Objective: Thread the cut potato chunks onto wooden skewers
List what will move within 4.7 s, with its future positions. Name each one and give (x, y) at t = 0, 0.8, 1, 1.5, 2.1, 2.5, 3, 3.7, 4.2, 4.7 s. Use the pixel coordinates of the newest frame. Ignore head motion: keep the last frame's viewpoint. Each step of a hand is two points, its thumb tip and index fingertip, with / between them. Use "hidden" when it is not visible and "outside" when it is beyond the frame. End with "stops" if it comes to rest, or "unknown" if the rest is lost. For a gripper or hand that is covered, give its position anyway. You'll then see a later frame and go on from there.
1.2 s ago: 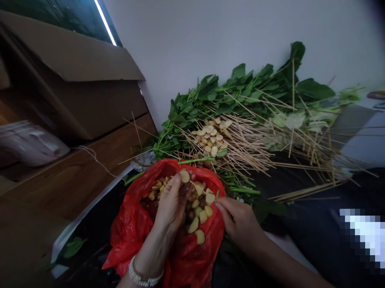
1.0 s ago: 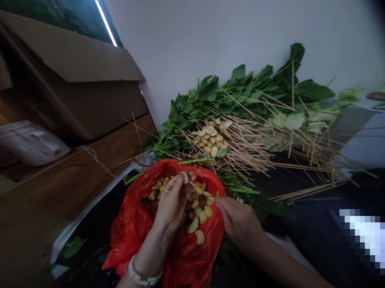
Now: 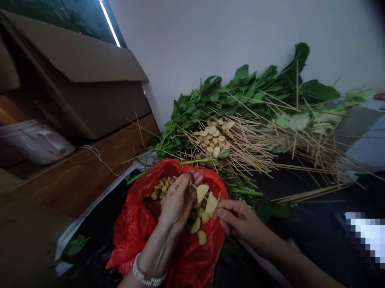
wooden skewer with potato slices: (211, 202) (215, 197) (213, 198) (211, 198) (212, 197) (213, 196) (212, 203) (216, 195) (210, 203) (210, 204)
left hand: (190, 175)/(191, 175) (198, 177)/(198, 177) (199, 178)/(199, 177) (202, 185)/(205, 184) (207, 188)/(210, 191) (192, 180)/(201, 182) (197, 183)/(199, 180) (187, 193)/(185, 182) (146, 197)/(148, 194) (131, 207)/(133, 205)
right hand: (216, 209)/(219, 226) (227, 210)/(217, 204) (221, 206)/(220, 220) (217, 205)/(219, 219) (222, 205)/(217, 213) (221, 204)/(222, 217) (215, 210)/(221, 223) (219, 201)/(226, 217) (215, 208)/(222, 224) (215, 210)/(218, 224)

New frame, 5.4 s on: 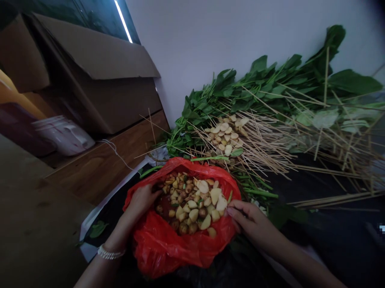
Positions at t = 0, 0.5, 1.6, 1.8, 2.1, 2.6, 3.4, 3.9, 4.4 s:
wooden skewer with potato slices: (221, 203) (221, 203) (221, 203) (220, 203) (225, 197) (229, 192) (224, 196) stops
left hand: (162, 189)/(163, 182) (165, 191)/(164, 190) (171, 179)/(174, 176) (170, 175)/(171, 172) (186, 166)/(184, 165) (201, 173)/(199, 167) (197, 169)/(195, 166) stops
right hand: (226, 208)/(229, 223) (226, 208)/(231, 222) (226, 208)/(229, 221) (226, 208)/(231, 222) (229, 202)/(230, 215) (233, 198)/(232, 208) (231, 205)/(226, 214) (232, 204)/(228, 214) (231, 205)/(230, 217)

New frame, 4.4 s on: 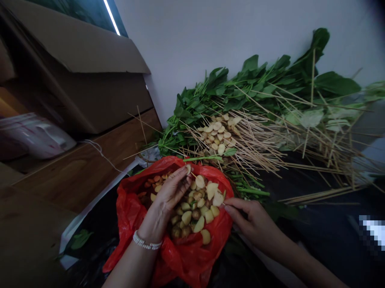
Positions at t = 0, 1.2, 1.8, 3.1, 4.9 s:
wooden skewer with potato slices: (217, 198) (218, 197) (217, 197) (221, 195) (262, 144)
left hand: (189, 171)/(188, 168) (192, 172)/(195, 170) (196, 172)/(198, 171) (196, 174)/(194, 166) (203, 181)/(200, 173)
right hand: (224, 207)/(223, 219) (225, 205)/(223, 217) (222, 204)/(220, 217) (251, 236)/(240, 243) (255, 162)/(248, 154)

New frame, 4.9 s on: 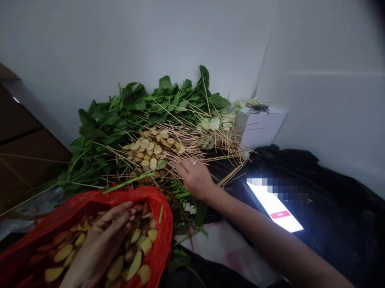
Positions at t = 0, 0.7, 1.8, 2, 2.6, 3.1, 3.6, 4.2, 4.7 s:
red plastic bag of potato chunks: (93, 242) (93, 242) (93, 242) (93, 242) (93, 242) outside outside outside outside
wooden skewer with potato slices: hidden (160, 183) (167, 142) (165, 139) hidden hidden hidden hidden hidden
left hand: (131, 214)/(128, 205) (115, 208)/(127, 205) (117, 211)/(127, 208) (116, 211)/(126, 207) (87, 212)/(105, 207) outside outside outside (77, 236)/(82, 219)
right hand: (180, 172)/(175, 166) (164, 204)/(159, 200) (169, 145)/(171, 145) (167, 151)/(168, 144) (121, 261)/(130, 254) outside outside outside (126, 253)/(123, 249)

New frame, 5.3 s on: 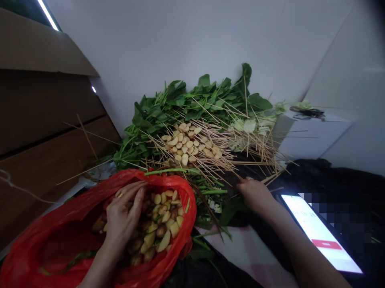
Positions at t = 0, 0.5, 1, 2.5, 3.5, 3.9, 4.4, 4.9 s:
thin wooden skewer: hidden (237, 188) (206, 211) (210, 213) (216, 214) (217, 215) (214, 219) (215, 215)
left hand: (143, 192)/(148, 185) (140, 191)/(145, 184) (122, 188)/(131, 190) (161, 195)/(164, 193) (165, 199)/(168, 192) (165, 199)/(168, 192) (170, 198)/(171, 194) (164, 196)/(166, 196)
right hand: (247, 191)/(240, 194) (240, 192)/(234, 193) (197, 221)/(185, 218) (194, 215)/(182, 202) (195, 213)/(185, 201) (195, 213)/(184, 202) (196, 212)/(184, 202) (193, 212)/(188, 204)

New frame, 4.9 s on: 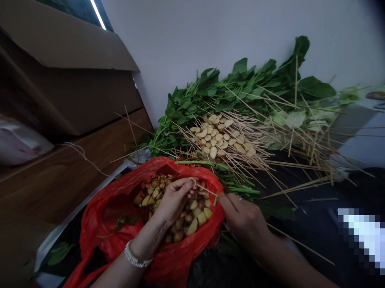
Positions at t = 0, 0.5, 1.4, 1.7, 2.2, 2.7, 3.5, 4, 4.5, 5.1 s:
thin wooden skewer: (248, 213) (247, 216) (242, 219) (238, 227) (238, 224) (234, 222) (240, 219) (238, 220) (236, 217) (230, 222)
round potato slice: (193, 183) (194, 184) (197, 187) (198, 188) (190, 181) (199, 190) (218, 183) (217, 185) (212, 190) (204, 201)
left hand: (195, 183)/(196, 184) (199, 184)/(200, 187) (201, 187)/(202, 191) (203, 190)/(203, 195) (193, 182)/(195, 185) (203, 193)/(204, 198) (178, 173)/(183, 178) (187, 188)/(186, 184) (183, 177)/(178, 176) (174, 175)/(174, 172)
right hand: (222, 204)/(217, 195) (224, 207)/(215, 198) (219, 208)/(212, 211) (213, 205)/(212, 219) (216, 208)/(212, 217) (214, 208)/(212, 219) (223, 191)/(223, 205) (222, 191)/(219, 201) (218, 197)/(219, 209) (214, 209)/(208, 218)

